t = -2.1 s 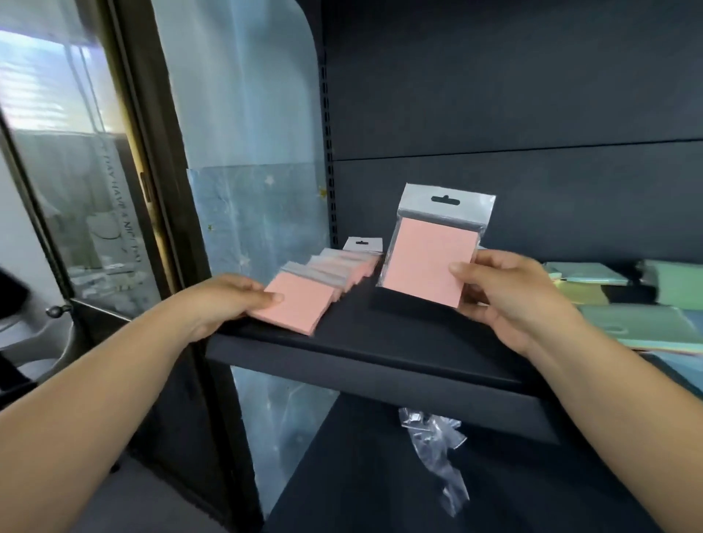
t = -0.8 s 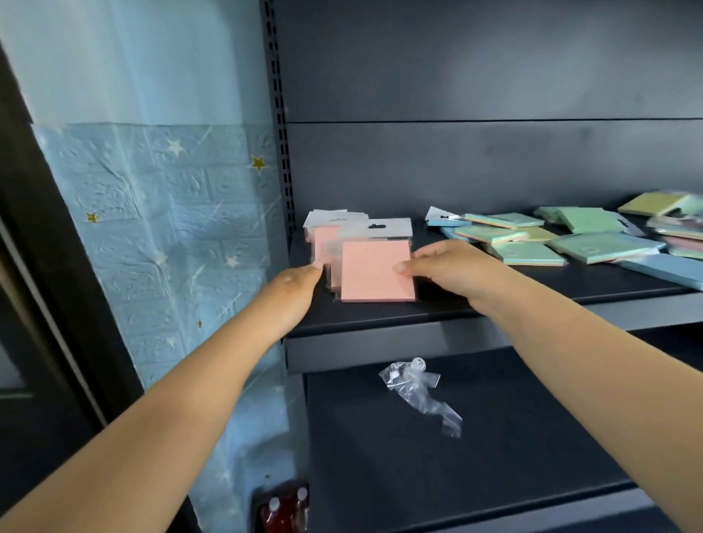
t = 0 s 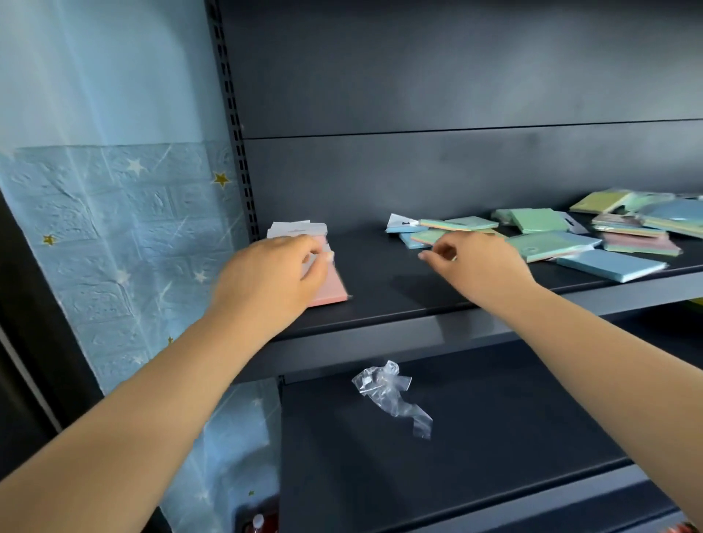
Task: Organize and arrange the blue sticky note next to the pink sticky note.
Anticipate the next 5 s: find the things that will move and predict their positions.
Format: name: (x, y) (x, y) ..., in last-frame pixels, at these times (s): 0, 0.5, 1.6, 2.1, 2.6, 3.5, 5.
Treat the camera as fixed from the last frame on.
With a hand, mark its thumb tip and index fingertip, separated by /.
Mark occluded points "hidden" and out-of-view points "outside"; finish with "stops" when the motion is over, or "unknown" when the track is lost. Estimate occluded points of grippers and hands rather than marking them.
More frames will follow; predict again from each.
blue sticky note pack: (613, 265) (614, 263) (610, 295) (540, 246) (532, 245) (341, 191) (360, 234)
blue sticky note pack: hidden (597, 238) (597, 238) (560, 241) (594, 217) (400, 193) (404, 215)
left hand: (324, 243)/(320, 240) (530, 257)/(487, 258) (596, 284)/(613, 281) (526, 235)/(542, 228) (517, 236)/(531, 229) (331, 185)/(337, 180) (343, 225)/(332, 225)
right hand: (418, 244)/(432, 254) (631, 241)/(635, 254) (669, 275)/(666, 270) (573, 231)/(598, 226) (602, 212)/(613, 208) (400, 199)/(398, 199) (402, 217)/(410, 215)

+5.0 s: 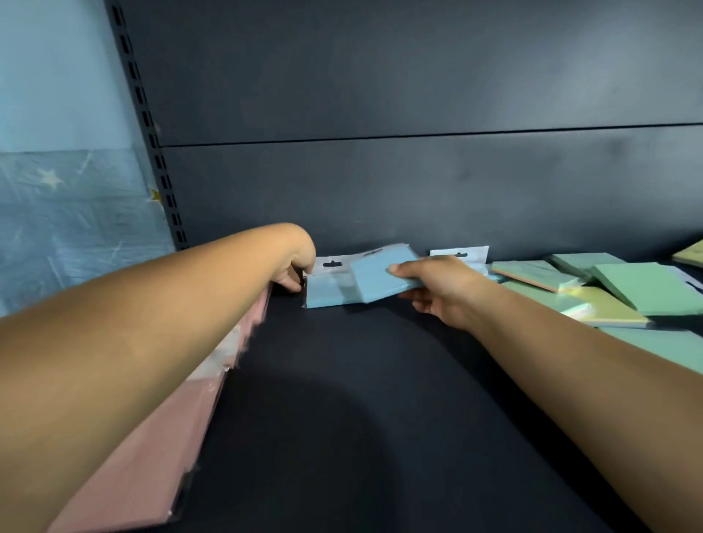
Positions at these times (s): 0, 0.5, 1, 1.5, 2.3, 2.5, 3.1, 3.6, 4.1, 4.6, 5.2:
blue sticky note pack: (331, 285) (339, 272) (339, 272) (339, 272) (339, 272) (339, 272) (339, 272) (339, 272) hidden hidden hidden
blue sticky note pack: (384, 273) (338, 318) (349, 327) (365, 305) (365, 305) (365, 305) (365, 305) (365, 305) hidden hidden hidden
blue sticky note pack: (464, 260) (464, 260) (464, 260) (465, 268) (524, 233) (529, 231) (542, 218) (523, 202) (349, 345) (318, 328) (360, 334)
blue sticky note pack: (477, 328) (477, 328) (477, 328) (477, 328) (511, 294) (497, 290) (475, 267) (384, 225) (132, 321) (117, 320) (339, 338)
left hand: (301, 275)/(293, 270) (327, 287)/(319, 305) (382, 289)/(358, 313) (473, 283)/(434, 288) (452, 276)/(423, 283) (445, 274)/(421, 274) (423, 249)/(413, 244) (323, 185)/(324, 176) (94, 254)/(85, 249) (80, 268)/(73, 262) (285, 307)/(280, 293)
right hand: (386, 271)/(396, 271) (342, 295)/(375, 292) (481, 256)/(495, 259) (458, 266)/(482, 259) (492, 254)/(503, 251) (493, 250)/(508, 249) (495, 230)/(509, 231) (481, 207)/(485, 203) (357, 319)/(369, 317) (332, 310)/(358, 306) (470, 239)/(482, 253)

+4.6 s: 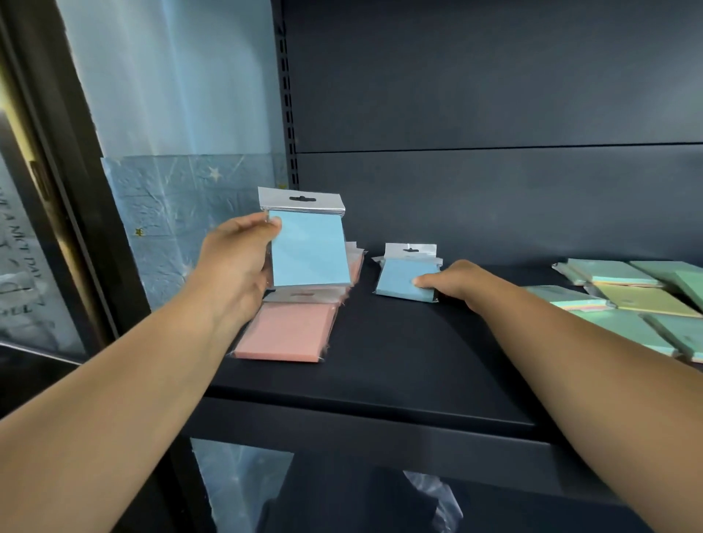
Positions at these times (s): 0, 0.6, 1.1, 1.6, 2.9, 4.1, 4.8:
blue sticky note pack: (406, 277) (440, 270) (440, 270) hidden hidden hidden hidden
blue sticky note pack: (308, 244) (413, 299) stops
left hand: (280, 219)/(283, 213) (378, 269)/(373, 262) (588, 291)/(555, 269) unknown
right hand: (411, 278)/(430, 280) (529, 228)/(538, 239) (692, 318)/(684, 288) unknown

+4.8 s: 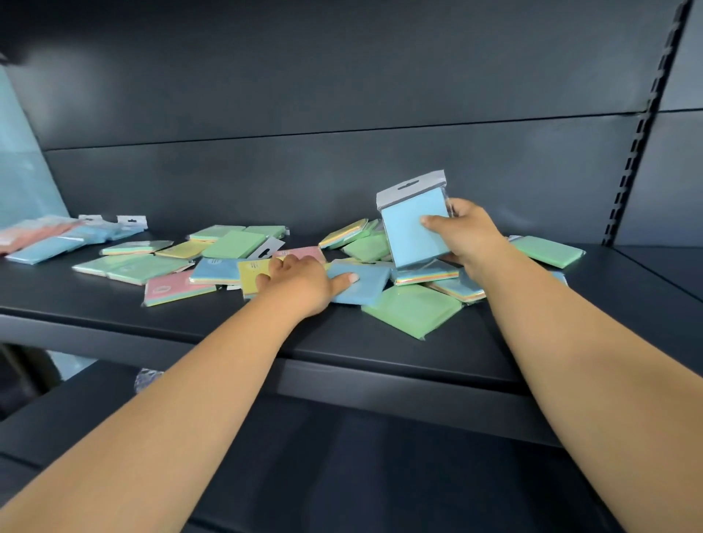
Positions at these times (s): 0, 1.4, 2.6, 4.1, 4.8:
blue sticky note pack: (416, 224) (32, 283) outside outside outside
blue sticky note pack: (358, 281) outside (16, 256) (15, 241) hidden
left hand: (353, 271)/(313, 269) outside (9, 245)/(30, 226) outside outside
right hand: (423, 215)/(421, 206) (97, 270)/(82, 260) (36, 222)/(23, 216) (40, 245)/(36, 245) (25, 250)/(59, 238)

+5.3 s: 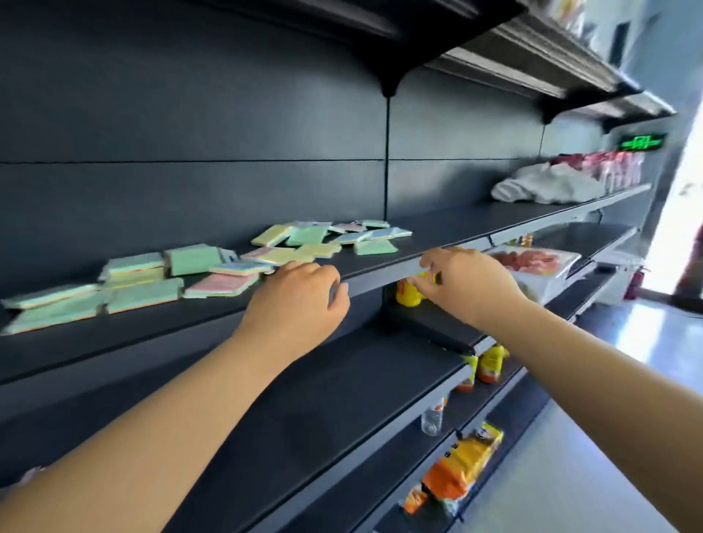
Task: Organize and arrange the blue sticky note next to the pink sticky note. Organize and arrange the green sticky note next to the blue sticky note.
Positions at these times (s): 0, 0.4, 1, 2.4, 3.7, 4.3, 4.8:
green sticky note pack: (196, 259) (196, 259) (196, 259) (196, 259) (196, 259) (196, 259) (215, 252)
green sticky note pack: (308, 234) (308, 234) (308, 234) (324, 230) (335, 243) (335, 243) hidden
left hand: (345, 274)/(338, 275) (432, 256)/(418, 261) (399, 246)/(377, 256) (332, 233)/(312, 227) (295, 232)/(277, 235) (261, 244)/(251, 262) (166, 283)/(139, 280)
right hand: (406, 268)/(416, 252) (502, 254)/(509, 253) (418, 233)/(422, 236) (334, 221)/(319, 229) (327, 204)/(319, 216) (266, 210)/(255, 235) (219, 236)/(225, 257)

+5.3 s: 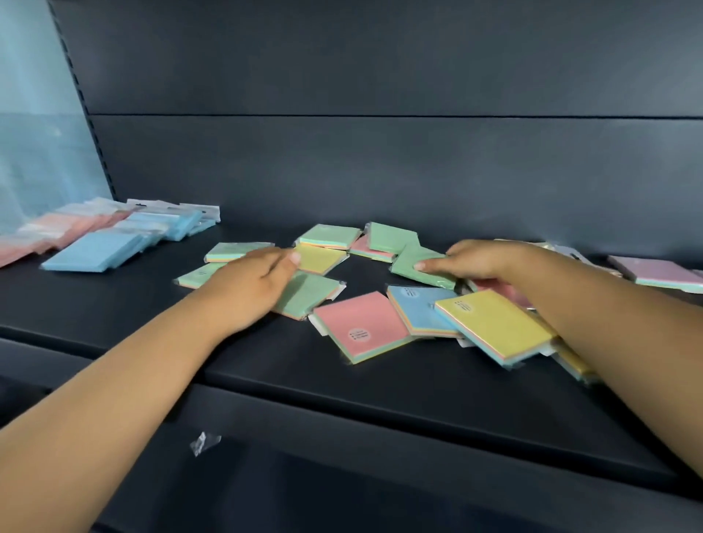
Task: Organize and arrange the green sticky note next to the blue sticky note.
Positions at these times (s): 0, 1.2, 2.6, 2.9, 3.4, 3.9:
green sticky note pack: (423, 267) (316, 183) (11, 190) (35, 208) (143, 203) (236, 225)
green sticky note pack: (392, 238) (396, 244) (198, 211) (222, 225) (296, 231) (300, 224)
left hand: (298, 248)/(302, 242) (310, 204)/(308, 185) outside (21, 217)/(15, 199) (124, 212)/(129, 198) (228, 222)/(218, 221)
right hand: (410, 267)/(440, 281) (386, 227)/(412, 237) (182, 205)/(209, 204) (210, 219)/(229, 223) (284, 221)/(301, 227) (303, 216)/(301, 215)

